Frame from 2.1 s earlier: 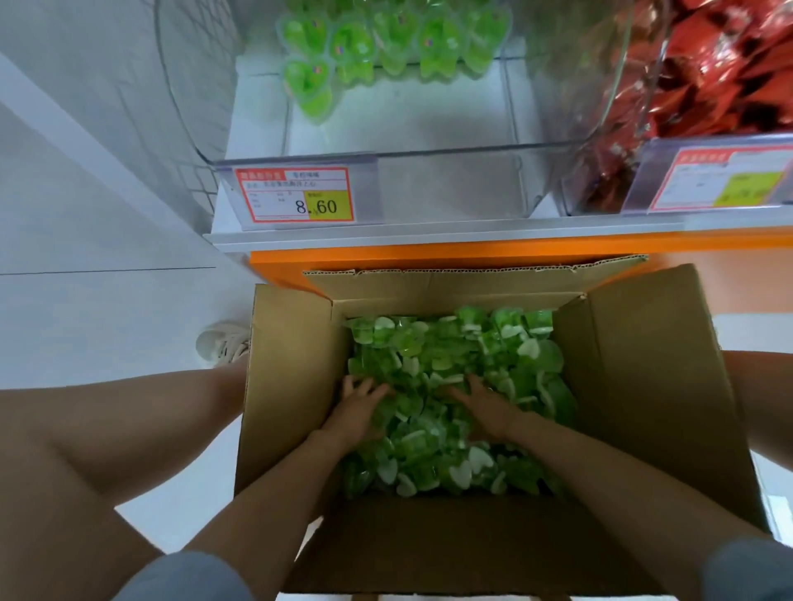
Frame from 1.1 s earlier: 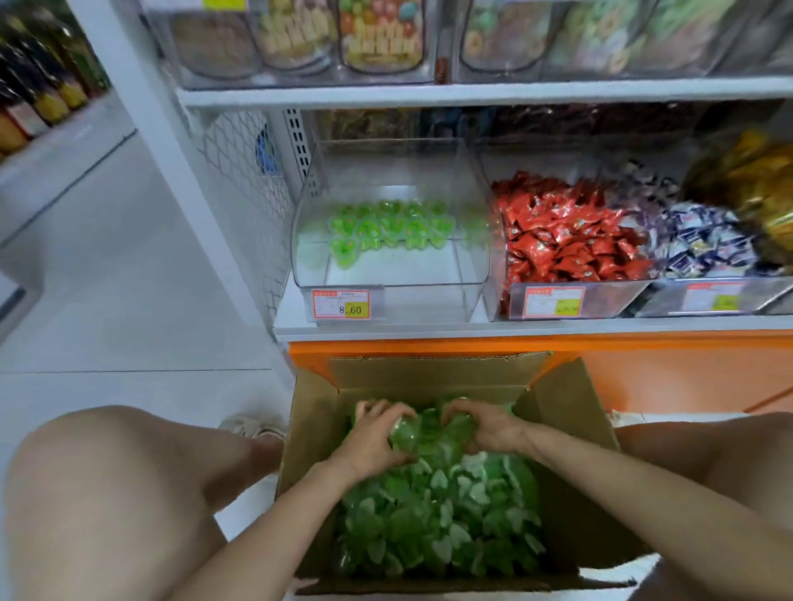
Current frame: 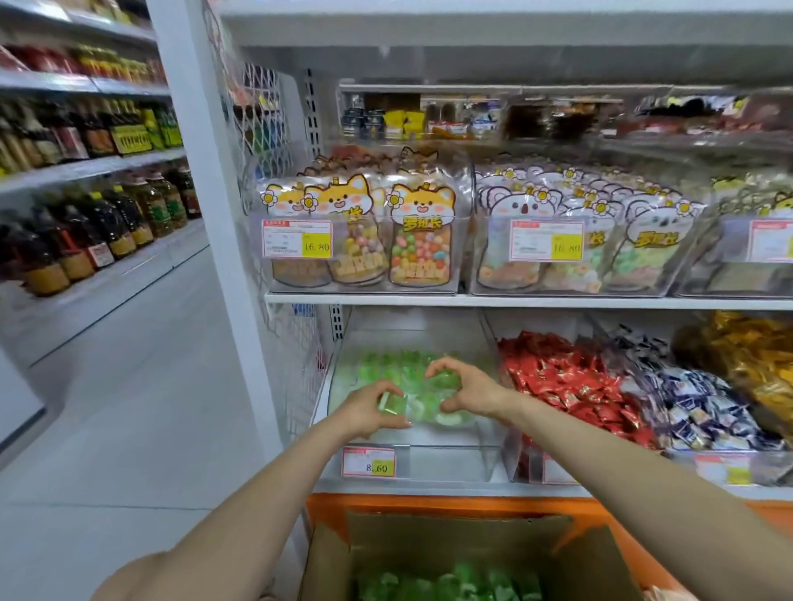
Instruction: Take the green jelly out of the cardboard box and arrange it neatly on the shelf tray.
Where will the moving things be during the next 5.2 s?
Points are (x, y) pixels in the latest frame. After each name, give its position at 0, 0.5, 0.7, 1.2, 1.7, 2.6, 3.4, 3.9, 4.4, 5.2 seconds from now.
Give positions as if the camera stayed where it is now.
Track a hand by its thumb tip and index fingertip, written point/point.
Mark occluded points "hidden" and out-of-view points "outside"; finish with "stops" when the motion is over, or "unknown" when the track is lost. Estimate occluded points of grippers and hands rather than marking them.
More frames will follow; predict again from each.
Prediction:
handful of green jelly cups: (437, 397) (423, 413) hidden hidden hidden hidden hidden hidden hidden hidden
green heart-shaped jelly cup: hidden hidden (421, 389) (436, 382) (431, 379) (439, 381) hidden hidden hidden (455, 376)
green heart-shaped jelly cup: hidden hidden hidden (401, 434) (386, 401) (381, 405) (388, 399) (414, 399) (419, 390) (421, 398)
left hand: (411, 423)/(403, 395) (405, 422)/(398, 398) (403, 409)/(395, 390) (399, 446)/(393, 420) (397, 412)/(394, 386) (389, 391)/(381, 391) (390, 388)/(382, 393) (404, 389)/(403, 388) (396, 382)/(393, 382) (422, 431)/(413, 430)
right hand: (444, 412)/(427, 381) (415, 404)/(404, 394) (415, 407)/(407, 357) (418, 400)/(427, 374) (423, 373)/(423, 373) (393, 393)/(408, 395) (406, 376)/(412, 382) (418, 397)/(415, 387) (421, 392)/(424, 387) (419, 398)/(430, 403)

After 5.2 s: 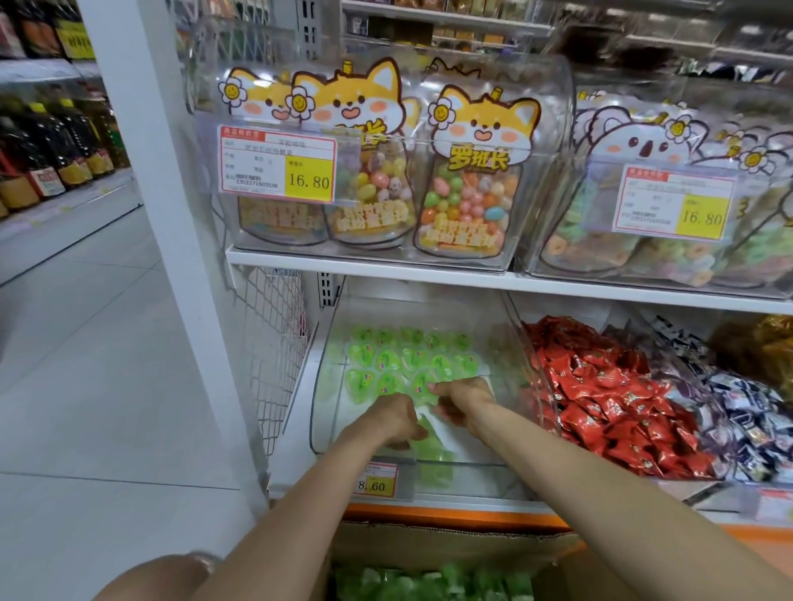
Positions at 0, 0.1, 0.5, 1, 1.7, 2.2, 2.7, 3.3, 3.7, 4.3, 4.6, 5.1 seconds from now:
green heart-shaped jelly cup: (424, 388) (428, 389) (440, 388) (432, 392) (419, 388) hidden hidden hidden hidden hidden hidden hidden
green heart-shaped jelly cup: (428, 439) (428, 439) (421, 439) (394, 410) (392, 402) (421, 393) (443, 386) (463, 366) (457, 378) hidden hidden hidden
green heart-shaped jelly cup: (435, 468) (435, 468) (435, 468) (435, 468) (435, 468) (435, 468) (435, 468) (435, 468) (436, 472) (414, 409) (409, 396) (434, 386)
left hand: (425, 431)/(415, 431) (425, 434)/(415, 436) (424, 440)/(400, 439) (403, 416)/(385, 407) (398, 417)/(385, 384) (425, 413)/(421, 376) (432, 379)/(437, 377) (450, 430)/(427, 416) (456, 472)/(432, 470) (412, 427)/(416, 397) (408, 419)/(410, 374) (448, 401)/(432, 345)
right hand: (421, 388)/(434, 396) (429, 383)/(437, 389) (440, 388)/(443, 384) (428, 393)/(433, 388) (411, 386)/(425, 392) (461, 376)/(454, 355) (463, 413)/(424, 350) (460, 387)/(462, 333) (457, 394)/(465, 366) (449, 400)/(448, 357) (452, 381)/(438, 352) (472, 366)/(467, 345)

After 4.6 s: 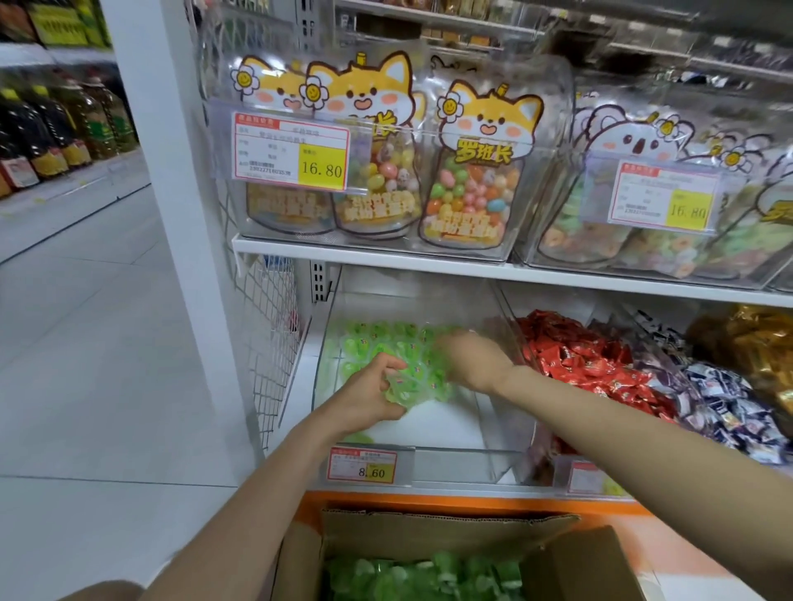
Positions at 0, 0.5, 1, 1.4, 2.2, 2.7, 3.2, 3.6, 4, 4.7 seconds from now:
green heart-shaped jelly cup: (408, 385) (433, 373) (451, 369) (461, 364) (464, 377) (466, 376) hidden hidden hidden hidden
green heart-shaped jelly cup: (358, 439) (358, 439) (358, 439) (358, 439) (361, 437) (365, 432) (422, 382) (435, 355) (425, 368) (417, 397)
left hand: (406, 408)/(407, 365) (446, 389)/(429, 336) (444, 362)/(450, 355) (430, 378)/(418, 360) (367, 423)/(379, 423) (358, 407)/(382, 410) (408, 376)/(414, 350) (424, 353)/(426, 358) (415, 371)/(419, 365) (419, 375)/(422, 391)
right hand: (447, 372)/(433, 344) (468, 355)/(463, 336) (473, 396)/(433, 334) (467, 393)/(458, 340) (465, 404)/(473, 369) (469, 384)/(455, 363) (422, 387)/(422, 372) (416, 375)/(431, 334) (442, 390)/(424, 327) (418, 412)/(413, 382)

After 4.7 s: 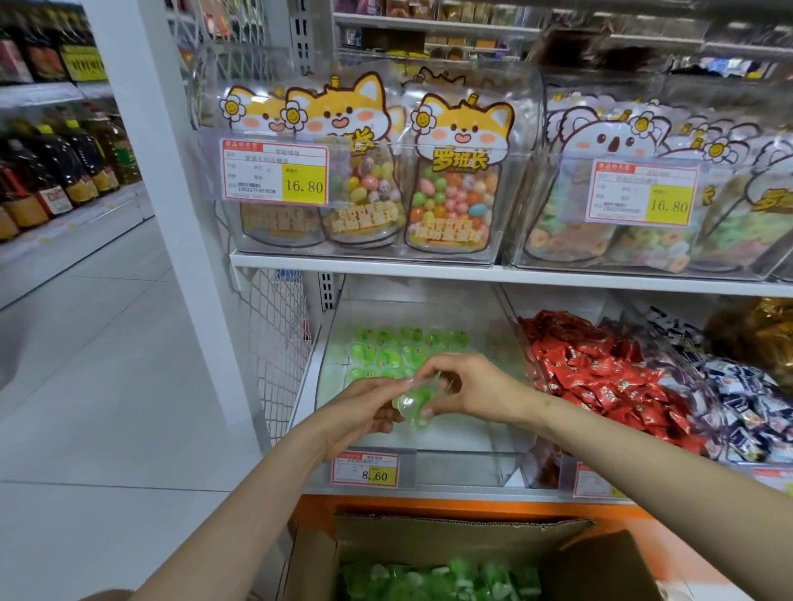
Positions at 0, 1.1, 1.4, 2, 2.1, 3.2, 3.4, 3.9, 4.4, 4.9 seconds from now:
green heart-shaped jelly cup: (416, 400) (391, 393) (363, 399) (351, 410) (350, 409) (359, 409) stops
left hand: (418, 378)/(423, 394) (339, 374)/(341, 362) (311, 383)/(320, 370) (311, 374)/(321, 362) (315, 376)/(324, 363) (423, 529)/(417, 518) outside/(406, 575) outside/(399, 568) outside/(406, 582) outside/(409, 592)
right hand: (419, 415)/(413, 386) (402, 396)/(411, 389) (370, 411)/(375, 408) (362, 419)/(363, 414) (359, 418)/(362, 413) (454, 529)/(438, 492) outside/(450, 552) outside/(446, 559) outside/(435, 589) outside

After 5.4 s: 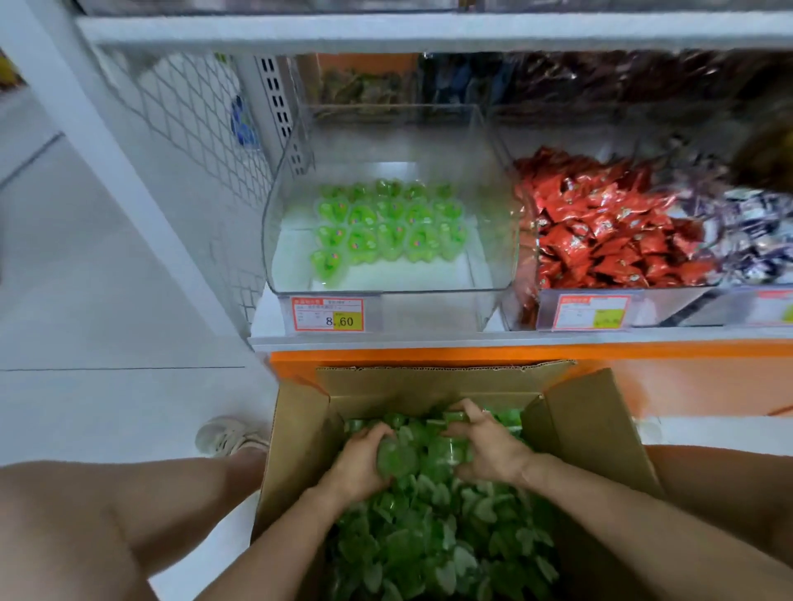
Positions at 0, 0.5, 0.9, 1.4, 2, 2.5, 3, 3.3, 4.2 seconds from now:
handful of green jelly cups: (398, 455) (407, 384) (384, 185) (374, 200) (345, 192) (345, 192) (345, 192) hidden hidden
green heart-shaped jelly cup: (454, 425) (517, 334) (524, 256) (481, 246) (401, 212) (370, 210) (370, 207) (332, 176) (278, 166)
green heart-shaped jelly cup: (451, 451) (566, 476) (623, 296) (511, 221) (382, 197) (349, 123) (372, 165) (387, 190) (319, 231)
left hand: (398, 475)/(399, 443) (423, 414)/(418, 340) (393, 206)/(373, 161) (378, 220)/(371, 175) (391, 242)/(381, 230) (377, 233)/(362, 206) (359, 207)/(357, 191) (336, 180)/(344, 157) (277, 173)/(276, 166)
right hand: (452, 472)/(440, 426) (497, 412)/(472, 362) (487, 342)/(461, 287) (454, 329)/(425, 273) (383, 266)/(367, 209) (401, 220)/(395, 183) (404, 242)/(404, 196) (422, 252)/(405, 213) (412, 257)/(411, 249)

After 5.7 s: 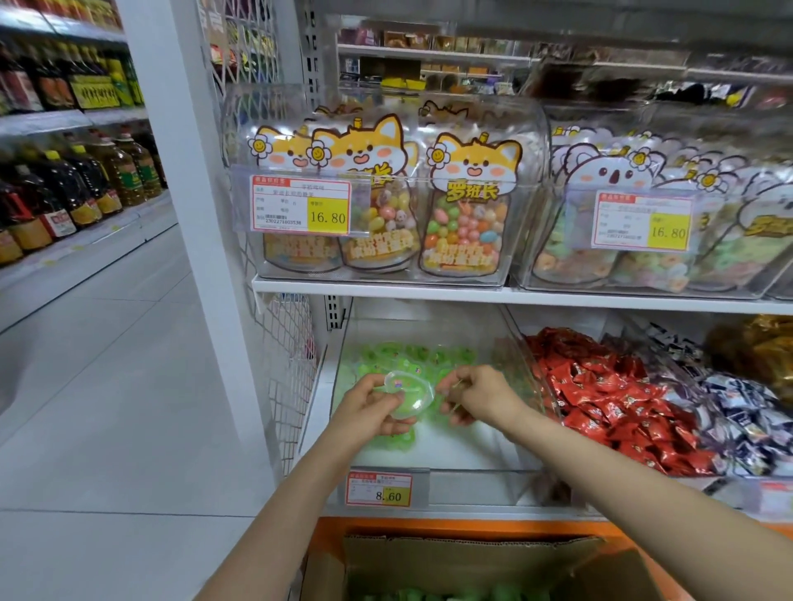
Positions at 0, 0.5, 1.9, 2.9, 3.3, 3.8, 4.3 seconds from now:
green heart-shaped jelly cup: (405, 394) (439, 415) (428, 429) stops
green heart-shaped jelly cup: hidden hidden (459, 384) (458, 384) (444, 372) (447, 369) (434, 375)
left hand: (403, 394)/(403, 385) (438, 403)/(435, 405) (402, 376)/(397, 389) (437, 375)/(434, 382) (435, 373)/(427, 366) (453, 378)/(434, 364) (429, 364)/(425, 365)
right hand: (449, 390)/(440, 394) (440, 421)/(444, 418) (449, 405)/(446, 368) (467, 411)/(440, 359) (454, 400)/(431, 342) (448, 398)/(431, 342) (455, 406)/(418, 340)

